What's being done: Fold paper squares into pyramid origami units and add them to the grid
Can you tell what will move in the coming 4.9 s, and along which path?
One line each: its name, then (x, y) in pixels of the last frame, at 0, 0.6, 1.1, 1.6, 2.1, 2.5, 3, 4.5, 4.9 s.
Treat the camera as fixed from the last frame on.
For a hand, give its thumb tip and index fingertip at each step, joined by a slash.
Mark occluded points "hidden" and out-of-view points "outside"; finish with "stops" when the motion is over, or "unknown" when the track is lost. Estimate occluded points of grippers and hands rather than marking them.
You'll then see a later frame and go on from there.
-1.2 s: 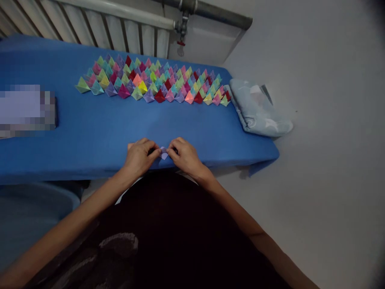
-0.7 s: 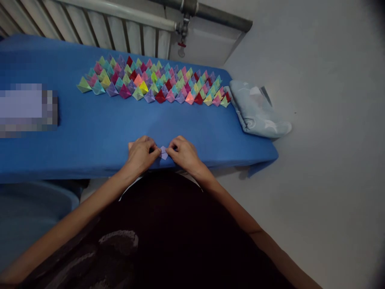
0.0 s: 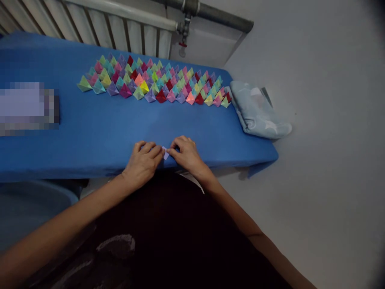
purple origami paper: (165, 153) (163, 153) (163, 154) (166, 152) (163, 140) (166, 146) (166, 151) stops
left hand: (159, 156)/(166, 152) (150, 158)/(163, 153) (151, 159)/(162, 154) (163, 150)/(168, 149) (162, 144)/(156, 141) (164, 147)/(164, 145) (164, 153)/(163, 155) (163, 147)/(161, 151) (163, 148)/(162, 149)
right hand: (168, 148)/(170, 151) (167, 149)/(166, 151) (163, 150)/(166, 151) (177, 144)/(176, 141) (167, 144)/(168, 142) (167, 146)/(165, 147) (169, 154)/(165, 151) (169, 148)/(171, 152) (168, 148)/(171, 151)

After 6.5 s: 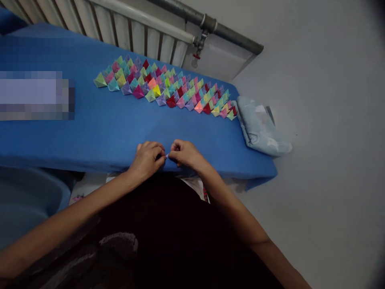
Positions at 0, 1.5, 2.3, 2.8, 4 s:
right hand: (170, 155)/(172, 153) (171, 156)/(172, 152) (173, 157)/(173, 151) (175, 157)/(177, 153) (177, 157)/(175, 157)

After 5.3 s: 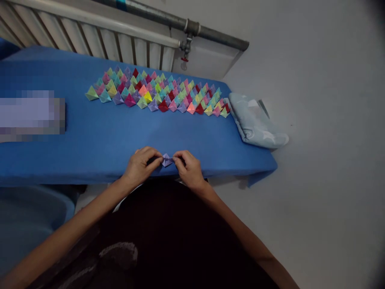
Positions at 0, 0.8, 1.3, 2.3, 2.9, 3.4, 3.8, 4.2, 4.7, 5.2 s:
left hand: (162, 158)/(163, 158) (160, 152)/(161, 152) (163, 156)/(164, 153) (161, 152)/(160, 157) (161, 151)/(159, 154) (162, 153)/(160, 152) (160, 152)/(160, 153) (160, 153)/(162, 150) (159, 154)/(160, 154) (161, 156)/(166, 155)
right hand: (175, 157)/(172, 160) (179, 157)/(176, 160) (170, 156)/(165, 155) (169, 152)/(168, 154) (167, 150)/(168, 153) (166, 151)/(168, 152) (166, 150)/(168, 153) (171, 151)/(170, 147) (174, 153)/(167, 149) (170, 160)/(167, 147)

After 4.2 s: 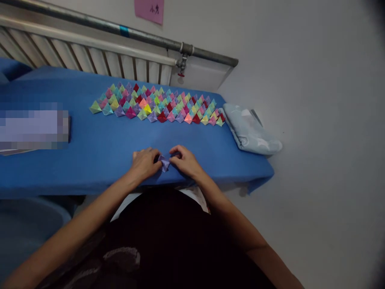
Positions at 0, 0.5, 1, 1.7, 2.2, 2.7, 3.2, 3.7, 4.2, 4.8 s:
right hand: (169, 159)/(168, 156) (172, 162)/(166, 158) (168, 168)/(165, 156) (169, 166)/(163, 157) (169, 165)/(163, 158) (169, 161)/(166, 157) (169, 159)/(169, 163) (170, 158)/(169, 162) (169, 158)/(167, 162) (171, 170)/(168, 166)

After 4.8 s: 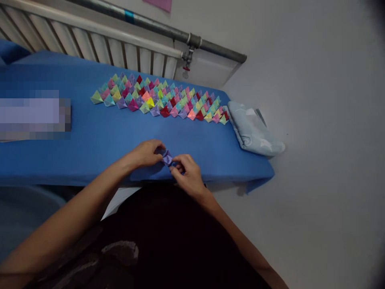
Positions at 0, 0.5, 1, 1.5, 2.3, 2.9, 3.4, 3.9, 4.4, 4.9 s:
purple origami paper: (167, 159) (168, 163) (172, 161) (173, 162) (173, 165) (172, 165) (170, 165) (169, 165) (165, 163) (165, 162)
left hand: (161, 156)/(165, 150) (162, 160)/(166, 161) (168, 161)/(166, 161) (171, 160)/(165, 161) (166, 162)/(168, 164) (169, 158)/(169, 163) (162, 168)/(161, 164) (165, 164)/(160, 155) (161, 159)/(160, 159) (160, 156)/(161, 159)
right hand: (172, 166)/(170, 161) (176, 162)/(169, 163) (181, 162)/(176, 160) (181, 162)/(176, 161) (177, 163)/(175, 154) (176, 158)/(174, 162) (182, 163)/(176, 157) (184, 168)/(172, 156) (169, 158)/(166, 158) (168, 156)/(166, 160)

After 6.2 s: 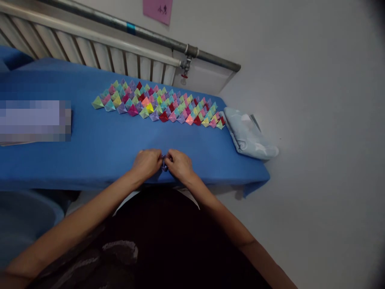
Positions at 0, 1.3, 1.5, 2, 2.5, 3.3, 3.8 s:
purple origami paper: (164, 163) (165, 160) (166, 160) (175, 154) (185, 152) (199, 149) (197, 140)
left hand: (159, 157)/(159, 160) (151, 162)/(157, 160) (151, 162)/(156, 160) (152, 162)/(156, 161) (153, 162)/(156, 161) (154, 161)/(157, 159) (173, 146)/(175, 148)
right hand: (167, 157)/(166, 159) (169, 167)/(166, 164) (170, 166)/(166, 167) (180, 162)/(179, 162) (190, 159)/(191, 159) (199, 157)/(201, 157) (201, 147)/(202, 148)

